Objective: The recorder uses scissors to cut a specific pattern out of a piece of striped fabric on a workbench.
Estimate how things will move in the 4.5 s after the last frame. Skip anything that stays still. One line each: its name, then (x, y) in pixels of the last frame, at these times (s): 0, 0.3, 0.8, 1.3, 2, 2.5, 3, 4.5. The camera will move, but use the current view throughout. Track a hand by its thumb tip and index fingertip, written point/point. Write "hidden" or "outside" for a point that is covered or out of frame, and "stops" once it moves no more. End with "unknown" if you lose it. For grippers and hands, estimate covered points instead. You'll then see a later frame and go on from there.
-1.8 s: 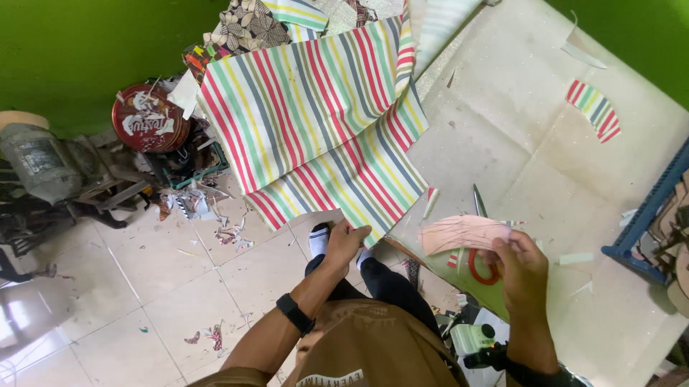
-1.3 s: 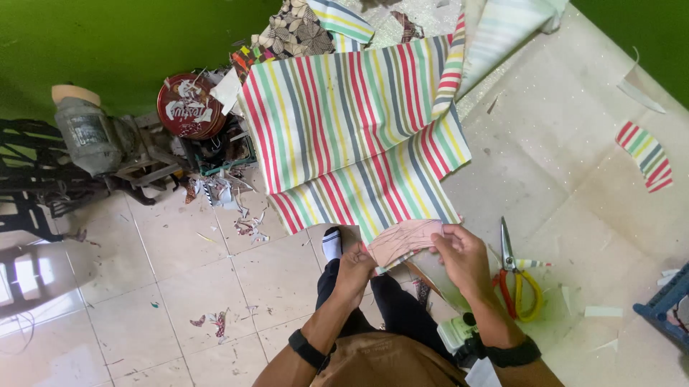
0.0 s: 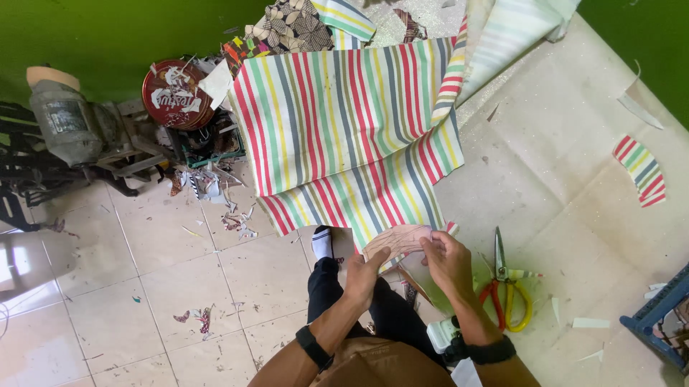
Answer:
pink paper pattern template: (396, 240) (399, 239) (404, 236) (405, 231) (406, 231) (407, 235) (411, 240) (414, 248)
large striped fabric sheet: (347, 140) (343, 140) (351, 138) (348, 139) (352, 138) (353, 139) (364, 146) (364, 151)
red and yellow handled scissors: (502, 279) (502, 279) (502, 279) (502, 279) (502, 279) (494, 271) (489, 274) (435, 285)
left hand: (386, 250)/(390, 245) (386, 247)/(390, 239) (393, 246)/(397, 237) (395, 242)/(393, 244) (397, 244)/(391, 232) (398, 248)/(397, 236) (400, 252)/(397, 245) (404, 260)/(399, 253)
right hand: (422, 240)/(428, 235) (436, 250)/(439, 239) (438, 238)/(439, 232) (438, 232)/(442, 230) (437, 234)/(443, 231) (503, 278)/(511, 273) (501, 308)/(523, 298) (459, 305)/(444, 301)

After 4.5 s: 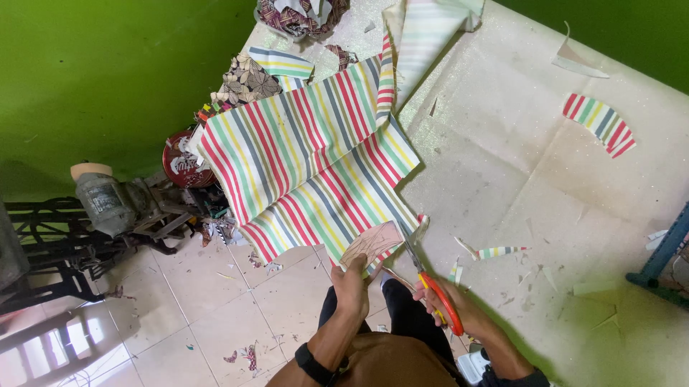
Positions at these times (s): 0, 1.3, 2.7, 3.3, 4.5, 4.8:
pink paper pattern template: (372, 243) (371, 243) (363, 242) (356, 247) (345, 250) (356, 256)
red and yellow handled scissors: (424, 276) (419, 269) (410, 257) (402, 261) (391, 214) (398, 214)
left hand: (363, 255)/(361, 250) (362, 257)/(361, 252) (353, 256)/(356, 247) (345, 261)/(347, 250) (332, 260)/(336, 247) (337, 266)/(340, 257)
right hand: (426, 289)/(418, 289) (418, 284)/(415, 287) (412, 274)/(406, 274) (405, 268)/(398, 278) (368, 239)/(386, 231) (379, 244)/(396, 234)

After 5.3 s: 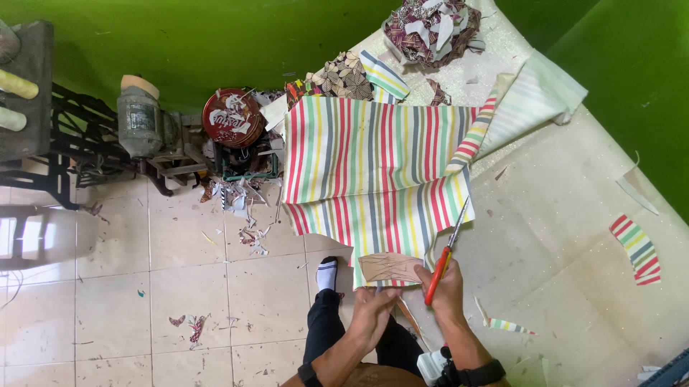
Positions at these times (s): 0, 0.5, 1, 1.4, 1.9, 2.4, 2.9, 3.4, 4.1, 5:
pink paper pattern template: (391, 268) (388, 265) (393, 263) (397, 263) (401, 264) (401, 263) (399, 263) (399, 264) (404, 261) (401, 266)
large striped fabric sheet: (379, 175) (377, 174) (386, 172) (389, 173) (391, 170) (391, 170) (389, 169) (392, 169) (397, 162) (394, 167)
red and yellow handled scissors: (447, 249) (445, 250) (486, 287) (488, 283) (472, 262) (470, 260) (460, 255) (450, 249) (441, 241) (425, 244)
left hand: (390, 291)/(381, 273) (391, 265)/(391, 260) (396, 260)/(393, 254) (400, 260)/(397, 254) (405, 262)/(401, 259) (402, 261)/(400, 259) (401, 261)/(400, 260) (401, 261)/(399, 260) (406, 259)/(408, 255) (405, 267)/(406, 263)
right hand: (416, 266)/(434, 264) (415, 264)/(433, 265) (495, 304)/(485, 305) (508, 298)/(497, 306) (487, 268)/(482, 279) (487, 263)/(489, 277) (474, 260)/(477, 273) (469, 257)/(466, 266) (457, 246)/(457, 250) (441, 249)/(445, 255)

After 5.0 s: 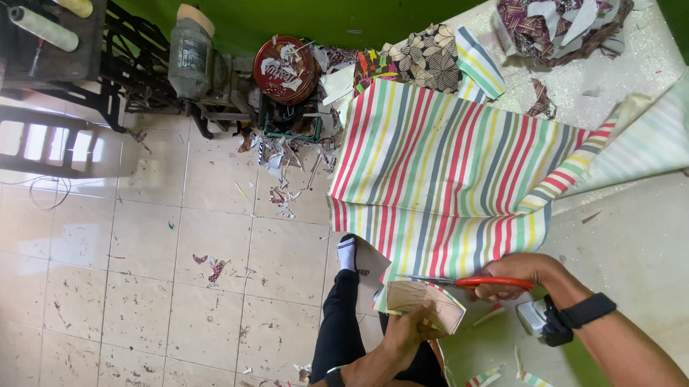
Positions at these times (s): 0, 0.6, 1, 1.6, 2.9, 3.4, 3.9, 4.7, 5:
pink paper pattern template: (425, 300) (425, 301) (426, 302) (429, 308) (477, 372) outside outside outside outside
large striped fabric sheet: (447, 183) (444, 183) (444, 184) (444, 184) (415, 182) stops
red and yellow handled scissors: (459, 282) (449, 282) (442, 281) (429, 283) outside outside outside outside outside
small striped fabric cutout: hidden hidden hidden hidden (471, 360) outside outside outside outside
left hand: (429, 303)/(431, 297) (429, 304)/(430, 299) (429, 306)/(430, 301) (433, 312)/(432, 304) (472, 367)/(481, 367) outside outside outside outside
right hand: (476, 295)/(478, 300) (468, 296)/(479, 304) (457, 296)/(461, 302) (444, 296)/(449, 301) outside outside outside outside outside

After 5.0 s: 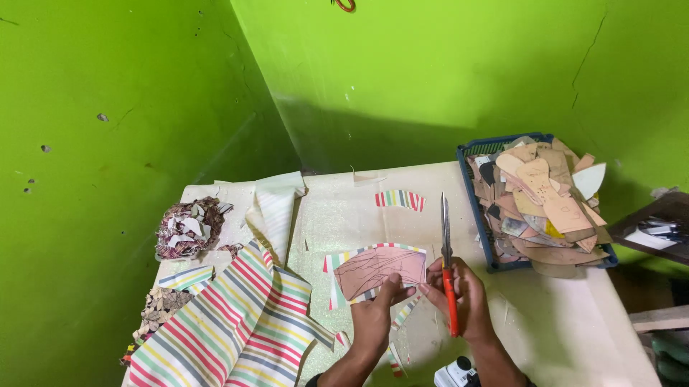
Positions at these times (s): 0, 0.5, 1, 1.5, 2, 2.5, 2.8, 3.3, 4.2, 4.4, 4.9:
pink paper pattern template: (380, 269) (388, 271) (401, 267) (392, 277) (382, 283) (371, 294) (368, 299) (362, 303) (296, 280) (276, 280) (244, 285)
red and yellow handled scissors: (447, 268) (462, 268) (476, 270) (464, 272) (452, 285) (440, 293) (435, 295) (424, 289) (371, 319) (365, 311) (325, 328)
small striped fabric cutout: (375, 269) (383, 271) (395, 267) (386, 277) (377, 283) (366, 294) (362, 299) (356, 301) (292, 280) (271, 280) (239, 285)
left hand: (392, 276)/(398, 276) (403, 279)/(406, 274) (414, 275)/(412, 267) (406, 284)/(411, 278) (392, 290)/(397, 290) (380, 299)/(392, 301) (377, 303)/(387, 303) (381, 308)/(384, 304) (313, 276)/(313, 268) (293, 275)/(297, 268) (260, 283)/(263, 275)
right hand: (423, 288)/(432, 273) (431, 290)/(444, 279) (446, 293)/(456, 279) (440, 295)/(448, 279) (427, 303)/(437, 290) (418, 311)/(425, 299) (414, 314)/(420, 303) (404, 311)/(411, 301) (371, 338)/(366, 325) (360, 346)/(365, 323) (322, 337)/(320, 325)

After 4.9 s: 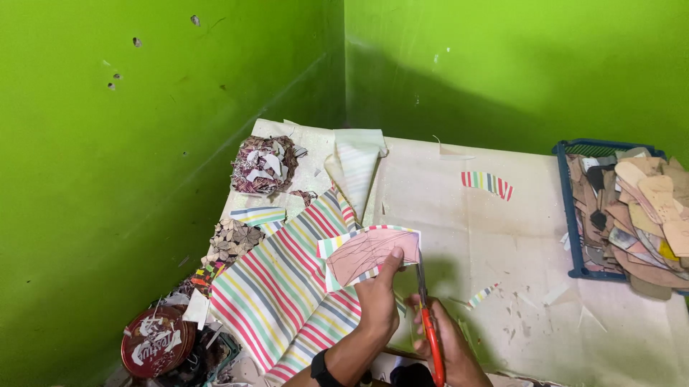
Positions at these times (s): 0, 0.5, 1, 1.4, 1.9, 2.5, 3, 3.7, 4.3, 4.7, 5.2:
pink paper pattern template: (371, 252) (368, 249) (383, 247) (385, 247) (388, 249) (394, 253) (402, 258) (410, 282) (424, 293) (446, 301) (493, 309)
red and yellow handled scissors: (425, 306) (419, 293) (428, 293) (431, 297) (433, 296) (437, 294) (442, 300) (451, 322) (499, 323) (501, 322) (540, 325)
small striped fabric cutout: (366, 250) (363, 249) (378, 247) (380, 246) (383, 248) (389, 253) (397, 257) (404, 281) (418, 287) (440, 293) (486, 300)
left hand: (396, 254)/(391, 245) (394, 248)/(392, 243) (406, 245)/(404, 238) (409, 245)/(405, 238) (413, 248)/(412, 244) (418, 254)/(416, 250) (425, 264)/(424, 260) (434, 290)/(433, 285) (443, 315)/(439, 308) (457, 331)/(459, 328) (512, 336)/(508, 325)
right hand: (426, 315)/(415, 301) (416, 323)/(406, 294) (424, 321)/(417, 302) (420, 317)/(421, 307) (423, 316)/(418, 307) (425, 315)/(423, 307) (436, 329)/(425, 314) (450, 358)/(429, 331) (476, 338)/(476, 325) (472, 338)/(480, 326) (517, 345)/(524, 336)

